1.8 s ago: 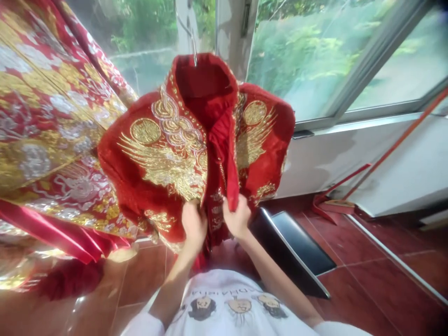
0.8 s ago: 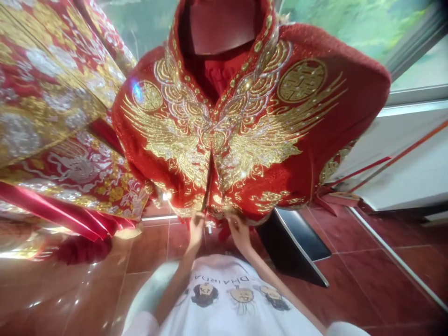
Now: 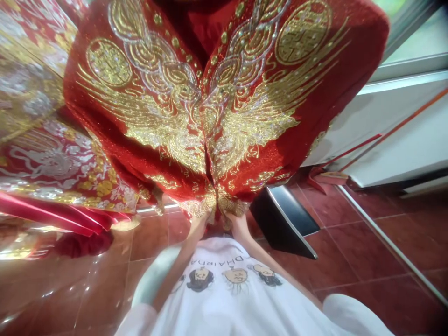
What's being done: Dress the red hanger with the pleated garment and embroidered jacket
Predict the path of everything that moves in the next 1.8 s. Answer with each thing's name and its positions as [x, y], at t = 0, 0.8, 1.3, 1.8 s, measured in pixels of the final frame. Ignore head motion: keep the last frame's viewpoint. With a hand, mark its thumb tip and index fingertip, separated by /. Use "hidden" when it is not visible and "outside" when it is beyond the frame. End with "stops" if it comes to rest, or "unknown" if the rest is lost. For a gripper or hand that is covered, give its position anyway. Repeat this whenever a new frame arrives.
red jacket with gold embroidery: [210, 112] [206, 115] [209, 119] [203, 120]
left hand: [211, 208]/[207, 205] [218, 210]/[218, 207] [215, 210]/[216, 208] [212, 209]/[209, 204]

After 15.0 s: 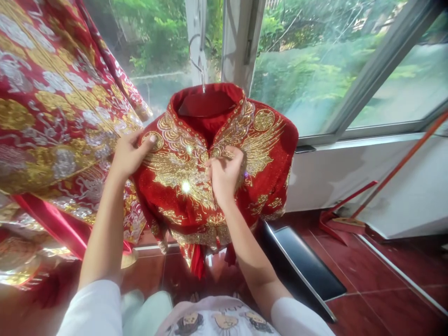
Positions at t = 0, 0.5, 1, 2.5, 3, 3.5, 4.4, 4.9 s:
red jacket with gold embroidery: [206, 177] [202, 170] [199, 171] [311, 211] [314, 234] [318, 256] [298, 271] [278, 285]
red pleated garment: hidden hidden hidden hidden [210, 178] [200, 176] [213, 184] [211, 183]
right hand: [211, 158]/[224, 150] [211, 175]/[223, 172] [244, 229]/[247, 230] [324, 148]/[317, 161] unknown

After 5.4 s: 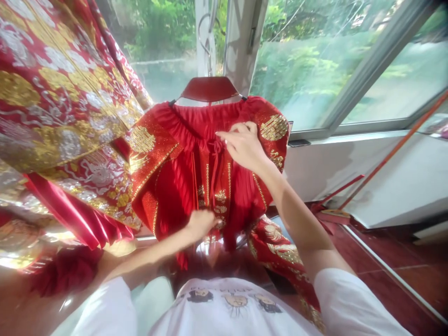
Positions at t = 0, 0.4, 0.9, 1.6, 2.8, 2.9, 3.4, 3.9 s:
left hand: [218, 220]/[210, 224] [209, 170]/[210, 167] [210, 173]/[200, 175] [217, 170]/[213, 164] [216, 170]/[214, 169] [212, 168]/[213, 169] [209, 180]/[212, 180] [204, 178]/[204, 171]
right hand: [227, 140]/[216, 135] [234, 142]/[218, 130] [214, 170]/[214, 163] [223, 161]/[221, 160] [222, 170]/[218, 167] [219, 172]/[217, 167] [230, 157]/[226, 161] [227, 175]/[231, 184]

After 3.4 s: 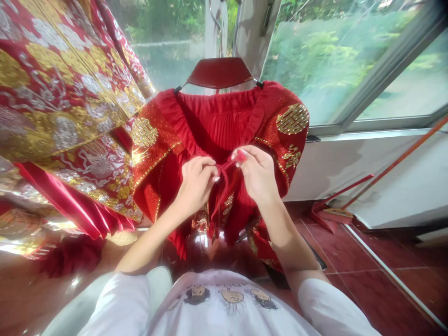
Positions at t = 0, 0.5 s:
left hand: [213, 176]/[216, 176] [208, 173]/[208, 165]
right hand: [238, 151]/[233, 156] [233, 171]/[237, 180]

